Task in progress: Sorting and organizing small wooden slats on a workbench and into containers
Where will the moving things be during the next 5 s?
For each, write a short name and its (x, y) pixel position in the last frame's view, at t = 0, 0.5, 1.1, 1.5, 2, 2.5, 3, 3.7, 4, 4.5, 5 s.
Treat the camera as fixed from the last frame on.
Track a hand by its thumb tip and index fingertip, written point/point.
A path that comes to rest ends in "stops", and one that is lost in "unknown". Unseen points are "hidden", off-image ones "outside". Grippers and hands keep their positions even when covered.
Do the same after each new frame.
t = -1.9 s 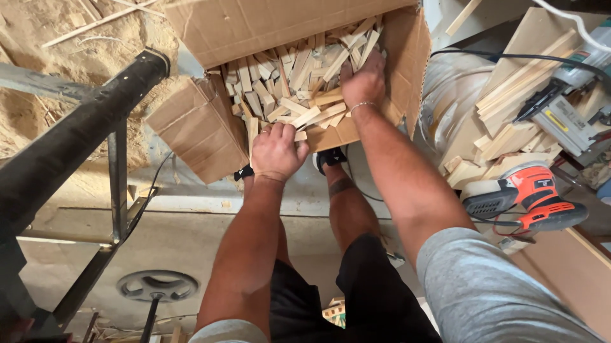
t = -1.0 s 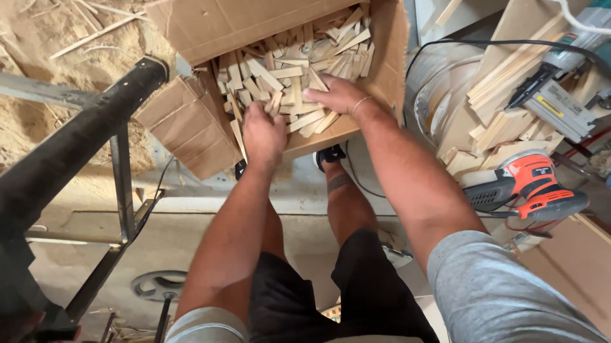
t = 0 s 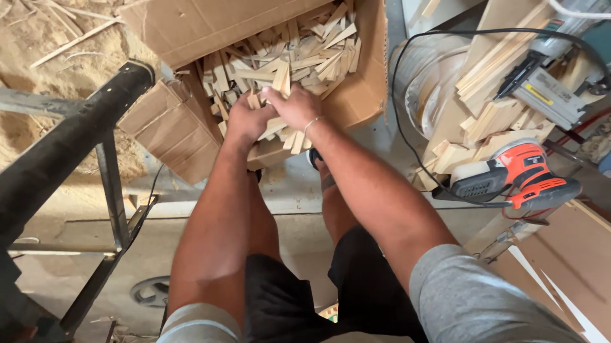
bundle of small wooden slats: (281, 105) (279, 99) (281, 78) (316, 73) (397, 124) hidden hidden outside outside outside outside
left hand: (278, 107)/(268, 98) (278, 107)/(273, 101) (274, 78)/(267, 66) (312, 105)/(300, 82) (413, 204)/(399, 169) unknown
right hand: (264, 90)/(289, 96) (270, 78)/(286, 88) (274, 59)/(276, 72) (312, 79)/(316, 74) (431, 160)/(407, 121) unknown

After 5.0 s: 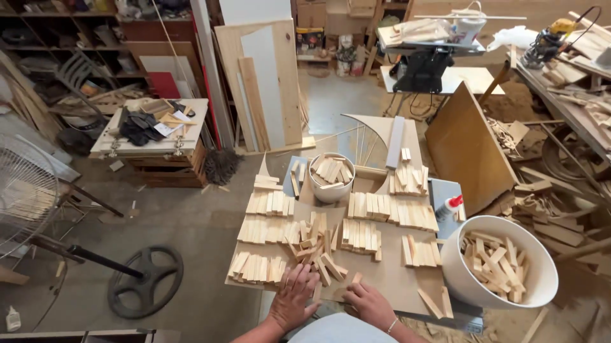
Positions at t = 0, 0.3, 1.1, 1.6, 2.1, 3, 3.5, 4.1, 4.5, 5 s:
reddish wooden slat: (356, 281) (388, 282) (390, 284) (389, 286) (389, 286) (389, 286) (389, 286) (389, 286) (383, 282) (386, 283)
pale wooden slat: hidden hidden hidden (320, 224) (318, 212) (323, 278) (395, 306) (405, 291) (391, 286) (392, 287)
pale wooden slat: hidden hidden hidden hidden hidden (324, 288) (351, 298) (376, 280) (378, 272) (381, 274)
left hand: (320, 306)/(319, 275) (314, 297)/(316, 273) (267, 256)/(265, 253) (318, 241)/(320, 225) (314, 220)/(315, 216) (318, 279)/(321, 273) (349, 291)/(349, 286) (375, 280)/(377, 271) (386, 302)/(389, 285) (382, 296)/(385, 290)
right hand: (343, 305)/(345, 300) (383, 306)/(385, 304) (380, 303)/(386, 288) (343, 322)/(349, 314) (352, 328)/(356, 322) (336, 282)/(328, 282) (405, 319)/(406, 320) (412, 315)/(417, 306) (395, 302)/(397, 293) (390, 308)/(392, 291)

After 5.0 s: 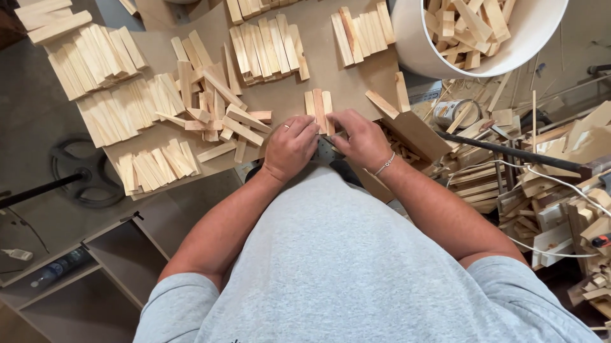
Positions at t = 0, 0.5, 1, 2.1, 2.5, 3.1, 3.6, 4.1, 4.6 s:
pale wooden slat: (328, 111) (327, 111) (326, 109) (329, 110) (324, 111) (323, 108) (326, 101) (433, 50) hidden
large white bucket of slats: (475, 26) (475, 26) (475, 26) (475, 26) (475, 26) (475, 26) (475, 26) (475, 26) (495, 4)
left hand: (317, 134)/(319, 128) (319, 140)/(316, 122) (313, 139)/(305, 136) (316, 146)/(314, 120) (318, 138)/(316, 127) (319, 135)/(314, 128) (312, 135)/(303, 136) (308, 133)/(294, 125) (309, 130)/(300, 128)
right hand: (332, 140)/(329, 119) (334, 137)/(329, 114) (334, 135)/(328, 113) (334, 131)/(332, 114) (333, 140)/(328, 118) (328, 133)/(327, 118) (339, 121)/(337, 108) (442, 74)/(444, 78) (562, 44)/(550, 50)

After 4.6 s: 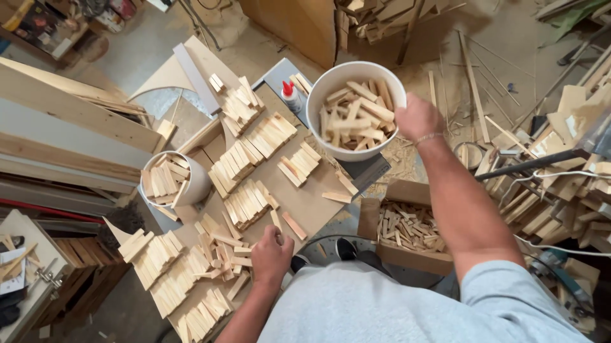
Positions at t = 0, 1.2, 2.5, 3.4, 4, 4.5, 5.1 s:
tan wooden slat: hidden hidden (207, 270) (295, 223) (305, 216) (305, 211) (297, 221)
pale wooden slat: hidden hidden hidden (206, 273) (273, 243) (278, 239) (283, 228)
left hand: (285, 238)/(279, 240) (268, 271)/(264, 270) (203, 284)/(197, 265) (207, 273)/(206, 270) (278, 251)/(280, 253) (294, 255)/(284, 247) (300, 243)/(291, 232)
right hand: (402, 108)/(402, 114) (325, 157)/(318, 138) (215, 274)/(216, 273) (292, 209)/(290, 200) (310, 227)/(312, 213) (312, 224)/(312, 210) (302, 224)/(304, 221)

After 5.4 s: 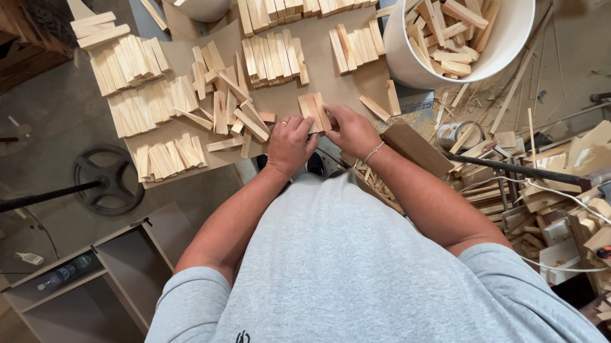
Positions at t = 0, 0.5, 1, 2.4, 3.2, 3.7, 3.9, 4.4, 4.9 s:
tan wooden slat: (323, 111) (322, 109) (335, 96) hidden hidden hidden hidden hidden hidden
pale wooden slat: (305, 111) (305, 112) (304, 110) (229, 132) (270, 124) (294, 119) (297, 120) (301, 116) (302, 116)
pale wooden slat: hidden hidden hidden (244, 108) (337, 107) (331, 113) (324, 111) (318, 115) (318, 113)
left hand: (315, 134)/(313, 120) (315, 135)/(313, 121) (308, 134)/(300, 133) (243, 144)/(241, 139) (274, 119)/(275, 117) (298, 132)/(288, 137) (304, 147)/(297, 132) (312, 140)/(309, 127) (311, 141)/(310, 128)
right hand: (326, 134)/(325, 110) (327, 133)/(320, 111) (339, 114)/(343, 101) (237, 123)/(249, 112) (342, 122)/(337, 112) (333, 138)/(334, 127) (329, 133)/(328, 122) (322, 141)/(321, 129) (319, 139)/(317, 125)

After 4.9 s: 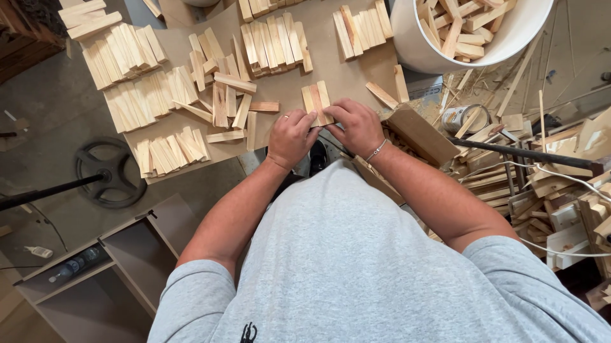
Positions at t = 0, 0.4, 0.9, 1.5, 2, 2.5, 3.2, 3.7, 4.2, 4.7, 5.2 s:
left hand: (319, 128)/(317, 115) (319, 128)/(317, 115) (319, 126)/(316, 114) (314, 132)/(311, 120) (315, 130)/(310, 125) (293, 126)/(291, 121) (312, 134)/(309, 114) (322, 127)/(321, 115) stops
right hand: (327, 126)/(325, 112) (327, 125)/(325, 109) (328, 127)/(325, 110) (331, 129)/(325, 107) (340, 119)/(340, 103) (338, 118)/(341, 105) (335, 120)/(333, 103) (334, 125)/(330, 106) stops

